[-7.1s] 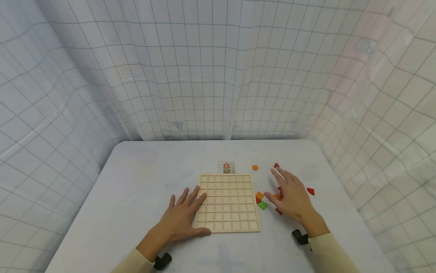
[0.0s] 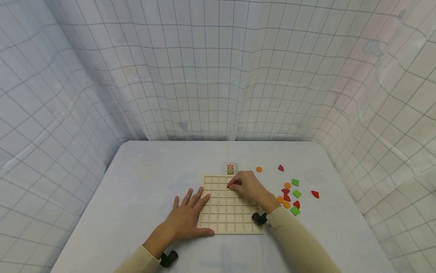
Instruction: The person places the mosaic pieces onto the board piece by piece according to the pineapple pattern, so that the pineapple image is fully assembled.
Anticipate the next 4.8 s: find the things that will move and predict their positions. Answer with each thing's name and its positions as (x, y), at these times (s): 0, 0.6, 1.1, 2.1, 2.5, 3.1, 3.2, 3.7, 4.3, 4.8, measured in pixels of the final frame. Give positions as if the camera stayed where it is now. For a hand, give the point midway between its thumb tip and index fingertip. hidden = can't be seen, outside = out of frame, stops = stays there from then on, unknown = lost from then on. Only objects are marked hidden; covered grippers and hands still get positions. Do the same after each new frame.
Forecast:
orange square mosaic piece: hidden hidden hidden (263, 196) (263, 196) (263, 196) (263, 195) (263, 195) (263, 194) (255, 191)
right hand: (221, 187) (221, 187) (221, 188) (246, 186) (258, 192) (255, 197) (255, 197) (255, 197) (255, 195) (247, 192)

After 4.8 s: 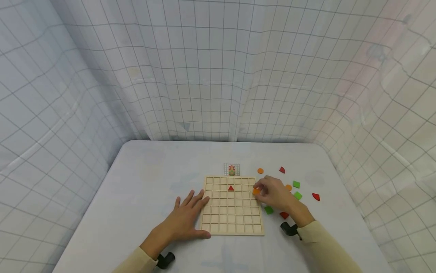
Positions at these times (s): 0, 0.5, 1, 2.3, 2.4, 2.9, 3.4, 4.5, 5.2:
orange square mosaic piece: (256, 192) (244, 193) (236, 194) (231, 194) stops
right hand: (248, 193) (236, 193) (228, 194) (223, 196) (223, 197) (223, 196) (225, 195) (248, 180) (264, 171)

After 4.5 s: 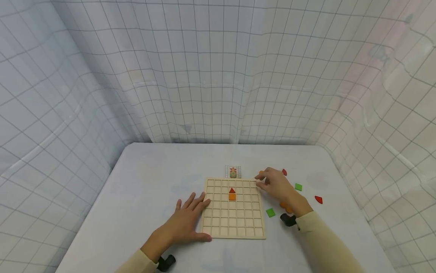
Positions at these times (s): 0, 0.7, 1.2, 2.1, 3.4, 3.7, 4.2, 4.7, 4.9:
red quarter-circle mosaic piece: (285, 172) (285, 172) (285, 172) (284, 173) (278, 175) (275, 177) (269, 182) (264, 185) (262, 187)
right hand: (249, 182) (266, 173) (272, 173) (272, 176) (268, 177) (264, 178) (260, 183) (255, 187) (253, 189)

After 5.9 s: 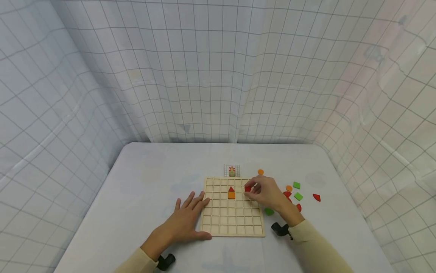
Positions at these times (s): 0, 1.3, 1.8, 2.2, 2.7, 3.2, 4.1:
red quarter-circle mosaic piece: (247, 189) (240, 194) stops
right hand: (239, 191) (230, 197) (229, 197) (229, 197) (229, 197) (229, 196) (238, 194)

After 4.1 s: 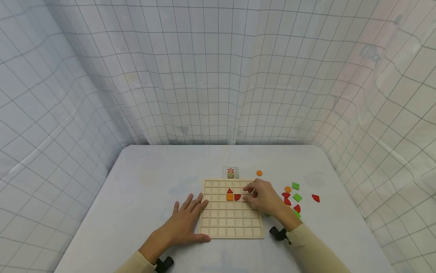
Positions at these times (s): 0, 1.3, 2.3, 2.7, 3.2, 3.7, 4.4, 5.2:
red quarter-circle mosaic piece: (286, 195) (286, 195) (285, 194) (284, 194) (283, 192) (281, 191) (274, 192) (264, 192)
right hand: (237, 195) (272, 193) (273, 197) (272, 197) (272, 196) (271, 194) (265, 195) (256, 196)

